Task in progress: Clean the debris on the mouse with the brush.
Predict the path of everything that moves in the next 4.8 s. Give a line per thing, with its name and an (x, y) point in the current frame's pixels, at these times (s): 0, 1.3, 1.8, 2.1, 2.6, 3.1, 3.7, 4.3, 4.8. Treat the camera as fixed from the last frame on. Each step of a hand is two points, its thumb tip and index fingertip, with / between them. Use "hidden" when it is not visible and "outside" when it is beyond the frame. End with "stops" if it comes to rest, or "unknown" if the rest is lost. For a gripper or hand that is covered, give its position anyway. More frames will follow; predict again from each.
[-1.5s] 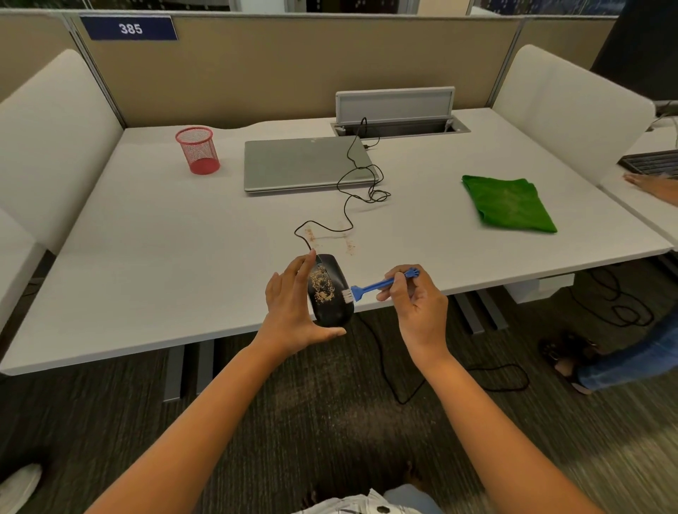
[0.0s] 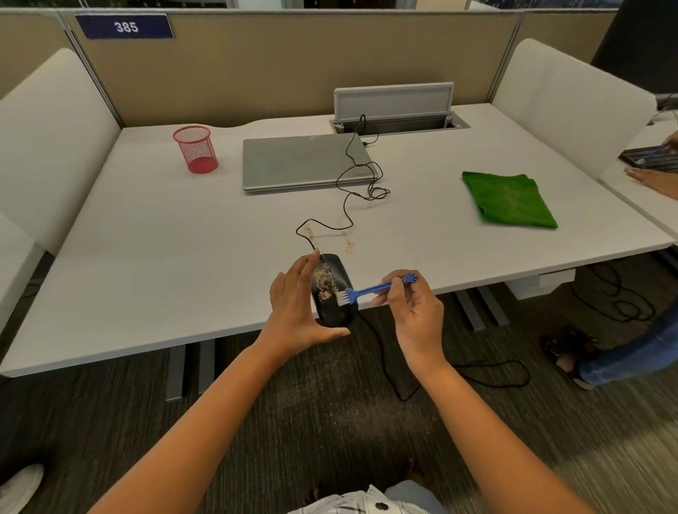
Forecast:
small blue brush: (378, 287) (373, 282) (405, 279) (396, 280) (400, 280) (354, 301) (372, 290) (401, 284) (395, 285)
right hand: (392, 277)/(384, 279) (386, 273)/(380, 274) (424, 271)/(414, 271) (417, 272)/(406, 272) (422, 275)/(411, 273) (369, 293)/(362, 292) (388, 280)/(380, 282) (419, 276)/(408, 276) (411, 277)/(402, 279)

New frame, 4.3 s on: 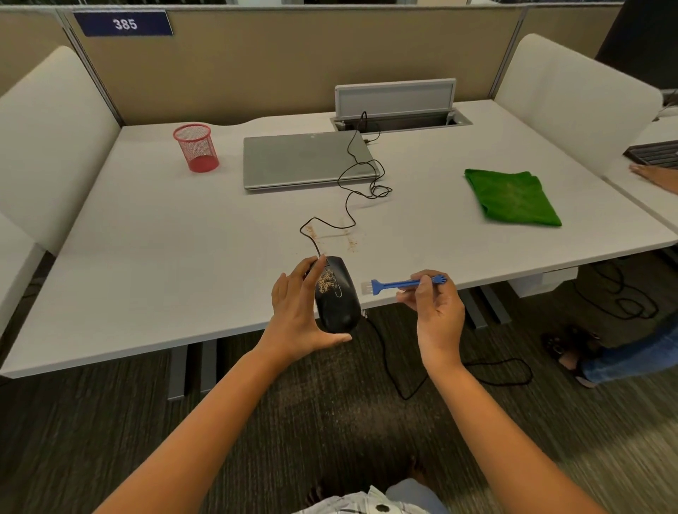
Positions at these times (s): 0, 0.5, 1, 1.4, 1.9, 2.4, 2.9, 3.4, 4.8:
black wired computer mouse: (337, 295) (336, 294) (331, 294) (338, 297) (338, 300) (342, 303) (341, 303) (341, 304) (348, 307)
small blue brush: (405, 284) (399, 286) (399, 286) (355, 292) (380, 282) (384, 285) (378, 294) (389, 287) (364, 296)
left hand: (355, 335)/(324, 253) (354, 334)/(326, 254) (350, 336)/(317, 253) (354, 339)/(330, 257) (356, 342)/(327, 259) (358, 345)/(332, 261) (357, 345)/(330, 261) (358, 347)/(332, 262) (361, 350)/(348, 268)
right hand: (423, 276)/(412, 277) (415, 278)/(406, 279) (417, 279)/(407, 278) (367, 285)/(360, 282) (394, 271)/(387, 273) (399, 275)/(393, 276) (391, 283)/(385, 284) (404, 279)/(397, 278) (375, 286)/(369, 286)

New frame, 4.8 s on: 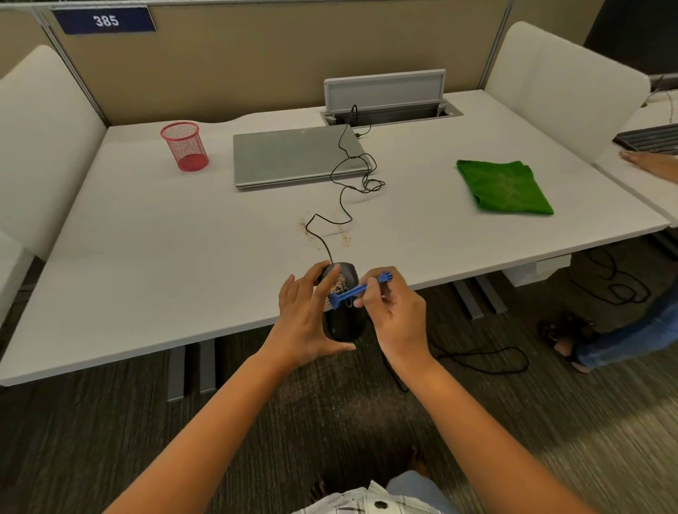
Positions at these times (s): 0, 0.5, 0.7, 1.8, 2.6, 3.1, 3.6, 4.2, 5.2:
small blue brush: (358, 290) (378, 276) (394, 271) (378, 265) (368, 267) (364, 275) (379, 274) (385, 268) (386, 280)
right hand: (369, 280)/(363, 280) (392, 264)/(386, 267) (407, 258)/(400, 262) (390, 250)/(383, 254) (375, 256)/(373, 257) (371, 265)/(370, 267) (386, 263)/(384, 266) (407, 256)/(396, 259) (396, 270)/(391, 272)

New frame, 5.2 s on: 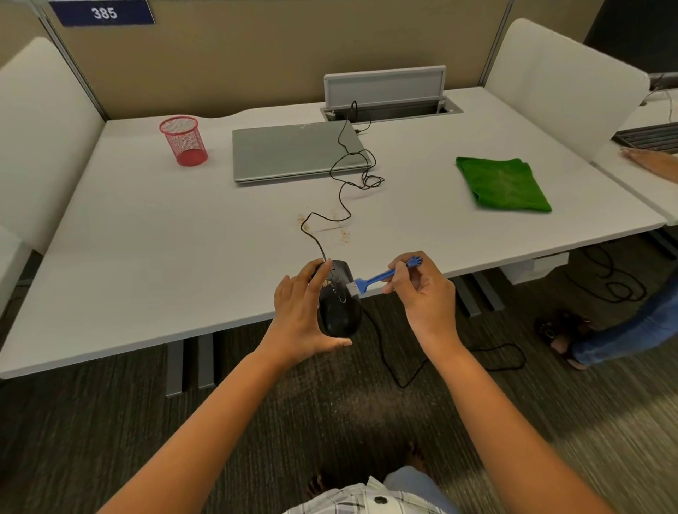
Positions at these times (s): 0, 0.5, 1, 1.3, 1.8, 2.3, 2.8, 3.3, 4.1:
small blue brush: (385, 274) (375, 284) (371, 290) (357, 292) (361, 289) (369, 278) (361, 276) (356, 270) (363, 251)
left hand: (356, 341)/(330, 259) (355, 338)/(328, 256) (353, 337)/(327, 254) (352, 344)/(337, 260) (352, 349)/(344, 268) (358, 353)/(341, 265) (357, 350)/(341, 262) (357, 348)/(337, 259) (355, 349)/(333, 260)
right hand: (395, 264)/(390, 266) (386, 272)/(382, 275) (381, 279)/(377, 281) (365, 282)/(363, 281) (369, 281)/(368, 280) (379, 270)/(376, 269) (369, 266)/(367, 266) (360, 263)/(360, 260) (370, 239)/(370, 241)

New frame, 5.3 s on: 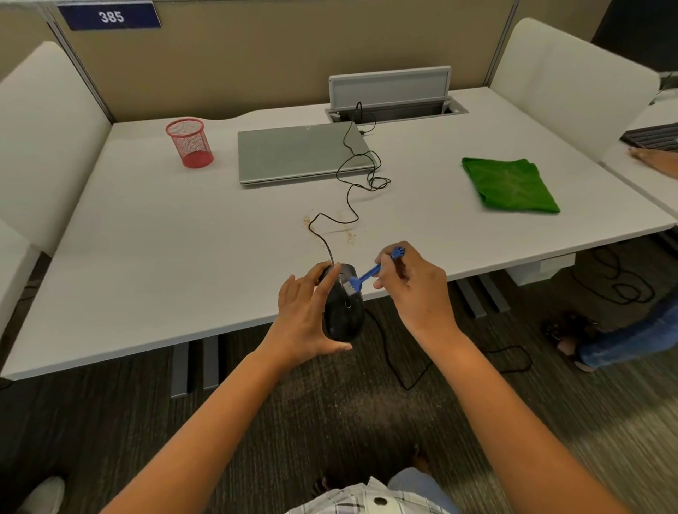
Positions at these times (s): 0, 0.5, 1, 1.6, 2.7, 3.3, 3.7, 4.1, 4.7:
black wired computer mouse: (342, 303) (343, 301) (340, 292) (339, 290) (329, 286) (329, 284) (331, 284) (333, 287) (336, 285)
small blue brush: (374, 270) (370, 264) (365, 264) (376, 269) (368, 282) (365, 283) (380, 279) (373, 280) (386, 277)
left hand: (357, 347)/(340, 262) (356, 344)/(345, 261) (354, 335)/(337, 250) (353, 333)/(334, 250) (343, 327)/(322, 248) (344, 326)/(319, 246) (345, 327)/(323, 245) (347, 330)/(327, 251) (351, 328)/(332, 247)
right hand: (380, 256)/(379, 261) (375, 257)/(374, 256) (376, 263)/(369, 255) (390, 259)/(382, 261) (381, 279)/(375, 276) (377, 282)/(374, 274) (393, 281)/(387, 272) (391, 276)/(383, 269) (406, 270)/(394, 267)

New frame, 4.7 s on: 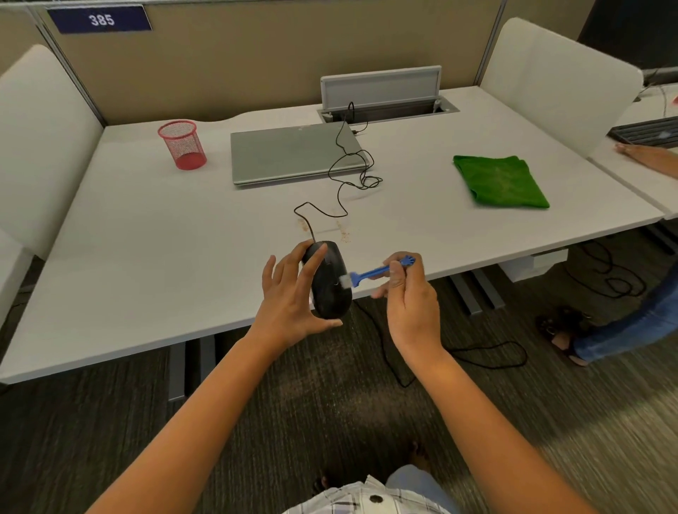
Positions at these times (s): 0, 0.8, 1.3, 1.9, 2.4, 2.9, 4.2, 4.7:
black wired computer mouse: (329, 281) (339, 294) (340, 295) (342, 297) (339, 294) (342, 296) stops
small blue brush: (377, 271) (356, 266) (366, 252) (379, 244) (385, 249) (375, 249) (387, 248) (361, 257)
left hand: (345, 323)/(324, 244) (349, 338)/(334, 255) (352, 340)/(337, 255) (355, 342)/(342, 258) (354, 340)/(339, 257) (355, 338)/(342, 256) (356, 340)/(345, 261) (354, 339)/(346, 260)
right hand: (396, 264)/(385, 261) (367, 256)/(360, 254) (378, 237)/(371, 242) (390, 231)/(388, 233) (400, 238)/(394, 240) (390, 236)/(385, 239) (407, 237)/(397, 239) (377, 245)/(372, 245)

